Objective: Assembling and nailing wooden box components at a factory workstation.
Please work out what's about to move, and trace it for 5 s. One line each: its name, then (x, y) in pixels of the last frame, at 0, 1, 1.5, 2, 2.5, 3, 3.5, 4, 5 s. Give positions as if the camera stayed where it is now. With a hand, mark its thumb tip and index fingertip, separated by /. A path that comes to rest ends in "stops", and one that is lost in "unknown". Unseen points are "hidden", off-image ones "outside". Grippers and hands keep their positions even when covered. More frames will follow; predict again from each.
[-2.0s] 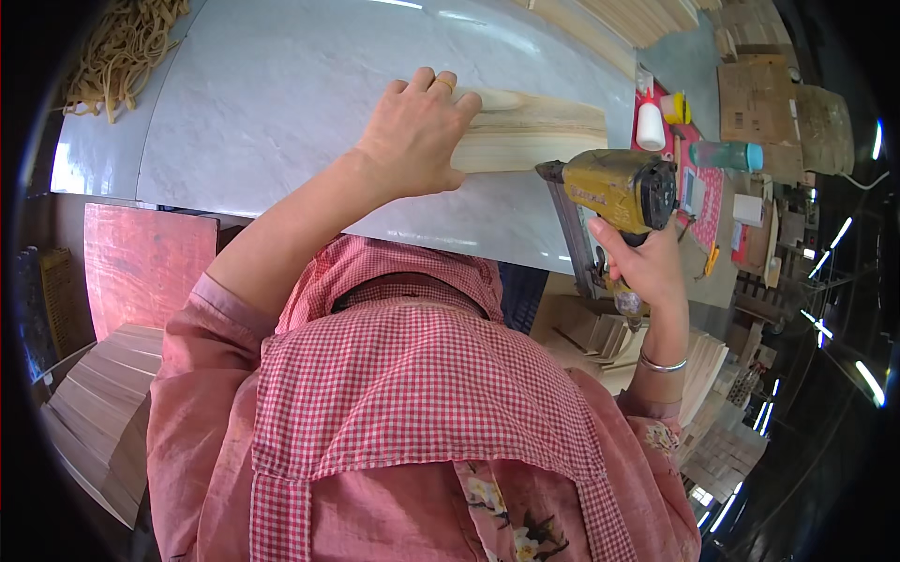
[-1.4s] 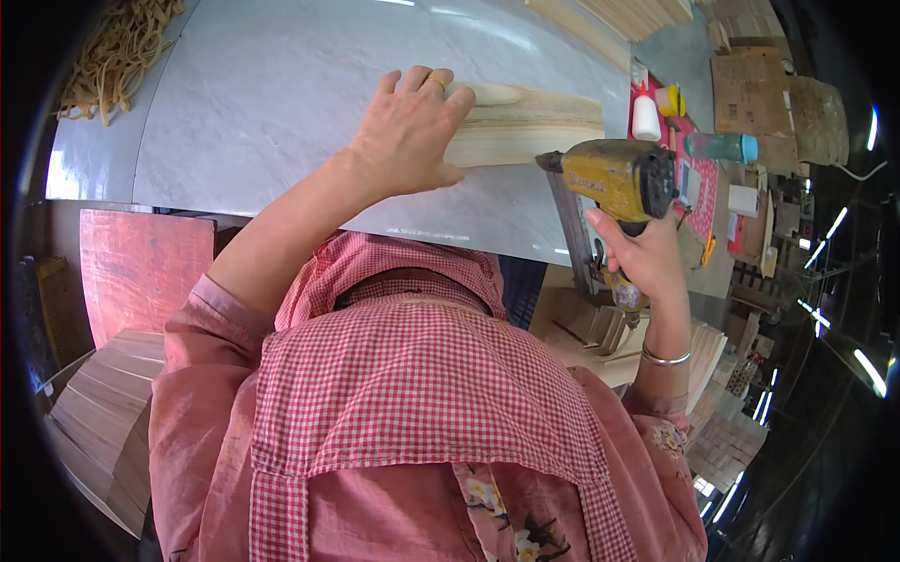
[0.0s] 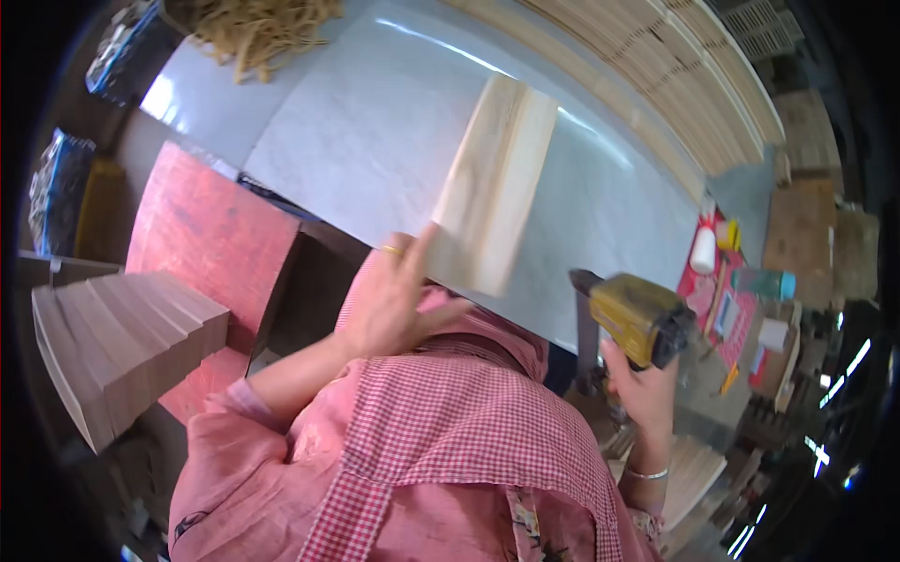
yellow pneumatic nail gun: (627, 326) (601, 326) (599, 325) (638, 295) (640, 277) (655, 314) (669, 292) (671, 308) (674, 343)
wooden box with base panel: (492, 183) (522, 164) (524, 164) (527, 173) (526, 173) (530, 164) (532, 199) (534, 201) (565, 209)
left hand: (460, 301)/(444, 229) (472, 83)/(454, 73) (471, 78)/(452, 77) (474, 93)/(453, 92) (472, 89)/(450, 85) (526, 201)/(584, 169) (572, 232)/(572, 188) (558, 236)/(571, 170) (605, 357)/(611, 343)
right hand: (605, 344)/(613, 329) (582, 340)/(593, 328) (580, 344)/(589, 325) (626, 317)/(633, 294) (629, 315)/(635, 299) (640, 331)/(650, 315) (657, 304)/(661, 304) unknown

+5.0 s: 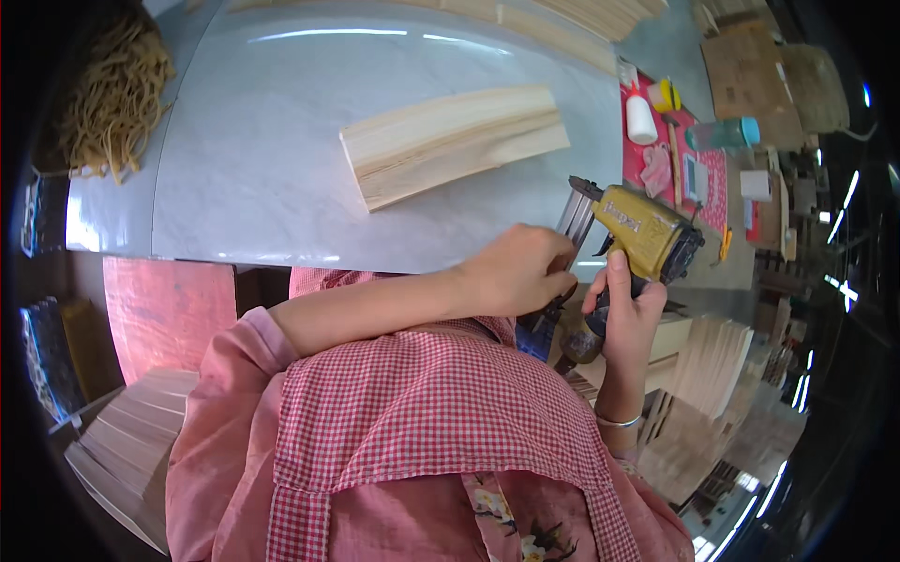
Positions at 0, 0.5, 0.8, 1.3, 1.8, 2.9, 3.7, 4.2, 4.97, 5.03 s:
yellow pneumatic nail gun: (630, 242) (671, 294) (675, 276) (654, 255) (633, 254) (634, 255) (640, 257) (643, 256) stops
left hand: (557, 279)/(561, 262) (592, 313)/(582, 301) (552, 331)/(533, 317) (569, 297)/(563, 305) (539, 303)/(532, 301) (545, 300)/(532, 302) (546, 299)/(535, 302) unknown
right hand: (613, 256)/(605, 260) (663, 299)/(647, 300) (685, 280)/(663, 283) (672, 248)/(666, 266) (683, 189)/(684, 189) (691, 185)/(691, 191) (688, 189)/(687, 196) (683, 188)/(687, 192) (694, 199)/(695, 196) (691, 200)/(692, 196)

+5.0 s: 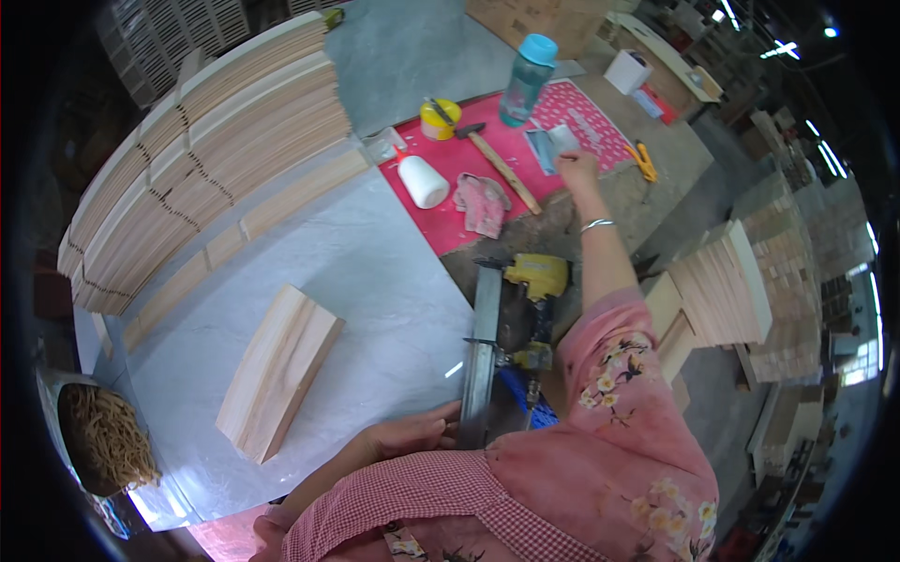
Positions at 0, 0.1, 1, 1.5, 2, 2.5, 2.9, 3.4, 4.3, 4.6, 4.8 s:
yellow pneumatic nail gun: (529, 292) (527, 293) (527, 285) (526, 286) (526, 286) (524, 294) (517, 294) (537, 321) (370, 294) stops
strip of nails: (565, 157) (558, 162) (489, 287) (489, 287) (492, 284) hidden hidden hidden hidden hidden hidden
left hand: (443, 427)/(470, 405) (447, 429)/(474, 406) (466, 438)/(480, 411) (466, 439)/(481, 412) (467, 441)/(482, 412) (477, 465)/(475, 419) (457, 447)/(447, 421) (349, 411)/(316, 391) (275, 430)/(247, 409) (275, 432)/(246, 407) (273, 433)/(248, 415)
right hand: (558, 162)/(559, 157) (552, 171)/(551, 164) (496, 314)/(496, 299) (495, 312)/(497, 297) (484, 316)/(491, 300) (543, 294)/(557, 286) (523, 311)/(527, 306) (498, 364)/(513, 327) (377, 327)/(394, 301) (378, 326)/(393, 303) (376, 325)/(398, 320)

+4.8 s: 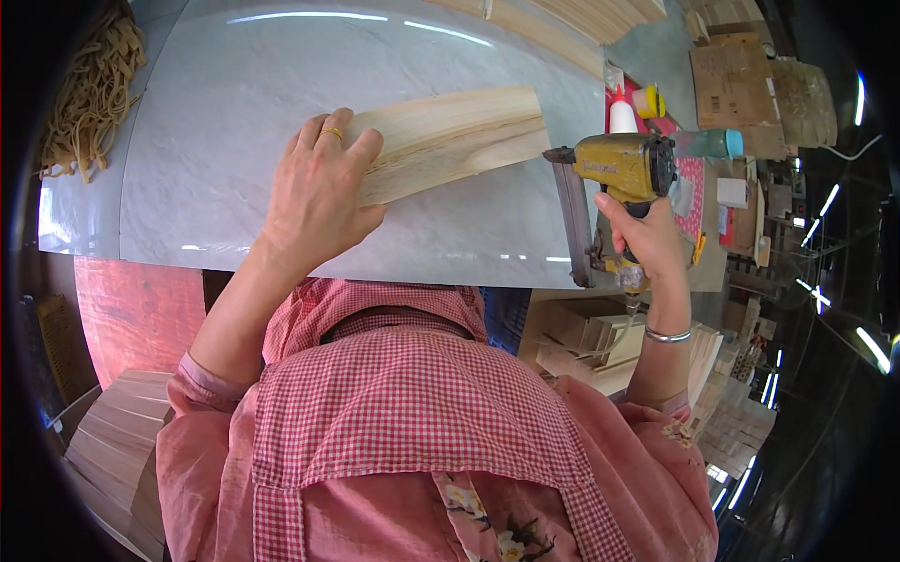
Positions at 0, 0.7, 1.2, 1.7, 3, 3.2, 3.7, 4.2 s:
yellow pneumatic nail gun: (613, 177) (563, 189) (565, 196) (507, 229) (458, 191) (450, 188) (437, 166) (642, 204)
wooden box with base panel: (433, 143) (422, 146) (424, 147) (418, 146) (400, 140) (403, 142) (411, 145) (418, 149)
left hand: (361, 194)/(360, 153) (355, 200)/(348, 163) (357, 199)/(356, 150) (355, 210)/(314, 120) (359, 218)/(315, 123) unknown
right hand: (600, 196)/(608, 206) (555, 220)/(564, 199) (544, 227)/(554, 223) (483, 267)/(492, 233) (422, 242)/(434, 202) (415, 235)/(430, 196) (416, 219)/(435, 176) (620, 241)/(638, 217)

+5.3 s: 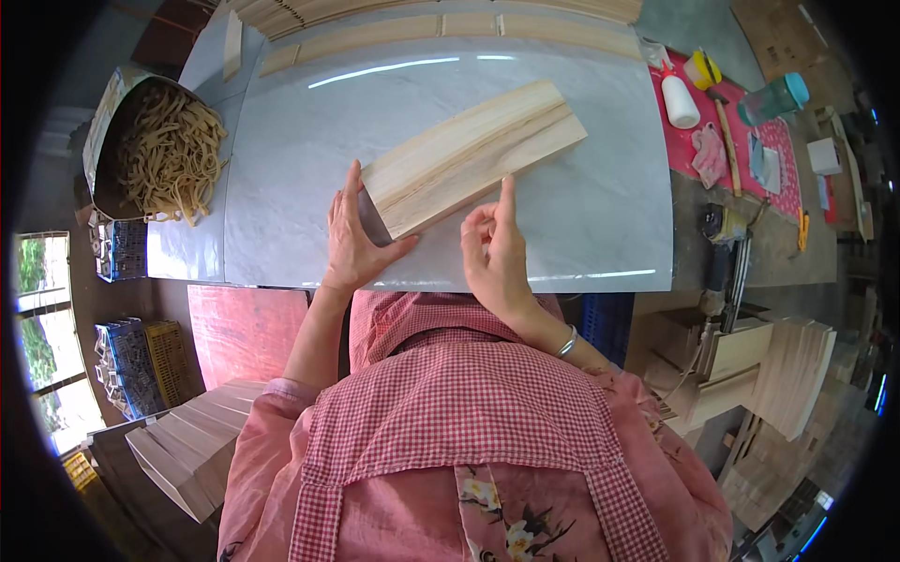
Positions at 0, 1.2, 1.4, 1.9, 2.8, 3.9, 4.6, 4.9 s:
wooden box with base panel: (471, 157) (343, 165) (340, 170) (245, 224) (107, 428) (150, 474) hidden hidden
pink rag: (707, 153) (450, 249) (554, 184) (318, 234) (328, 207) (336, 204) (712, 142) (710, 153)
left hand: (410, 238)/(357, 163) (277, 229)/(268, 218) (322, 222)/(293, 200) (255, 295)/(256, 279) (148, 456)/(136, 442) (168, 496)/(168, 488) (187, 287)/(192, 277) (288, 219)/(294, 213)
right hand: (466, 229)/(505, 181) (457, 280)/(446, 270) (546, 211)/(537, 193) (340, 250)/(325, 238) (359, 211)/(322, 206) (358, 217)/(325, 211) (711, 158)/(718, 136) (659, 96)/(666, 71)

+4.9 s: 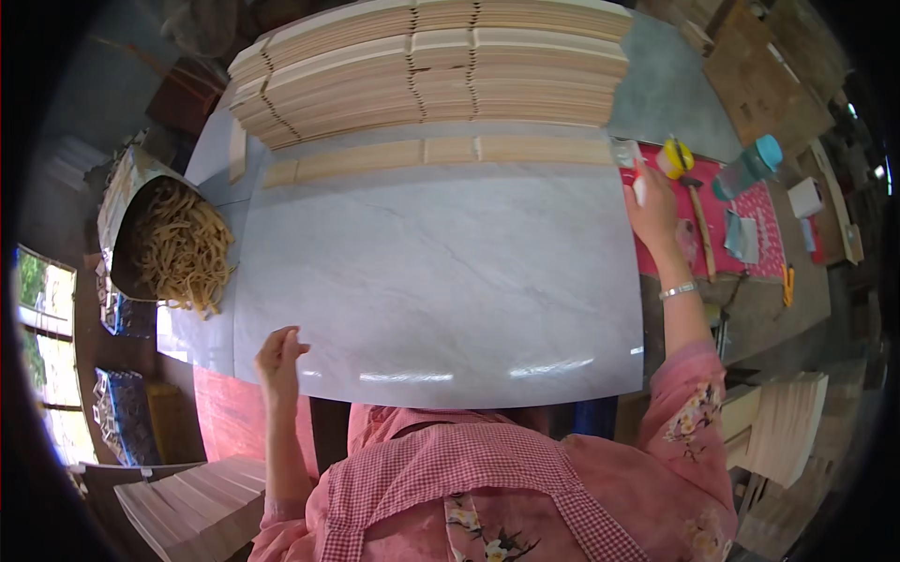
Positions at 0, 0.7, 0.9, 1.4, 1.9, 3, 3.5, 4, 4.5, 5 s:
yellow pneumatic nail gun: (714, 320) (714, 320) (714, 320) (714, 320) (714, 320) (714, 320) (714, 320) (724, 295) (540, 410) (513, 415)
notched folding wooden frame strip: (449, 150) (464, 184) (485, 199) (445, 197) (452, 259) (463, 262) (450, 273) (475, 239) (486, 258) (492, 266)
left hand: (294, 336)/(299, 330) (276, 208)/(277, 181) (293, 209)/(294, 195) (325, 299)/(331, 276) (367, 303)/(358, 278) (383, 347)/(374, 298) (378, 351)/(364, 295) (408, 330)/(386, 275) (416, 355)/(390, 295) (415, 365)/(391, 301)
right hand: (630, 195)/(636, 168) (635, 216)/(633, 208) (651, 260)/(648, 249) (484, 290)/(473, 277) (432, 326)/(437, 315) (405, 350)/(378, 331) (620, 309)/(639, 286) (711, 327)/(722, 322) (522, 424)/(529, 409) (490, 444)/(487, 417)

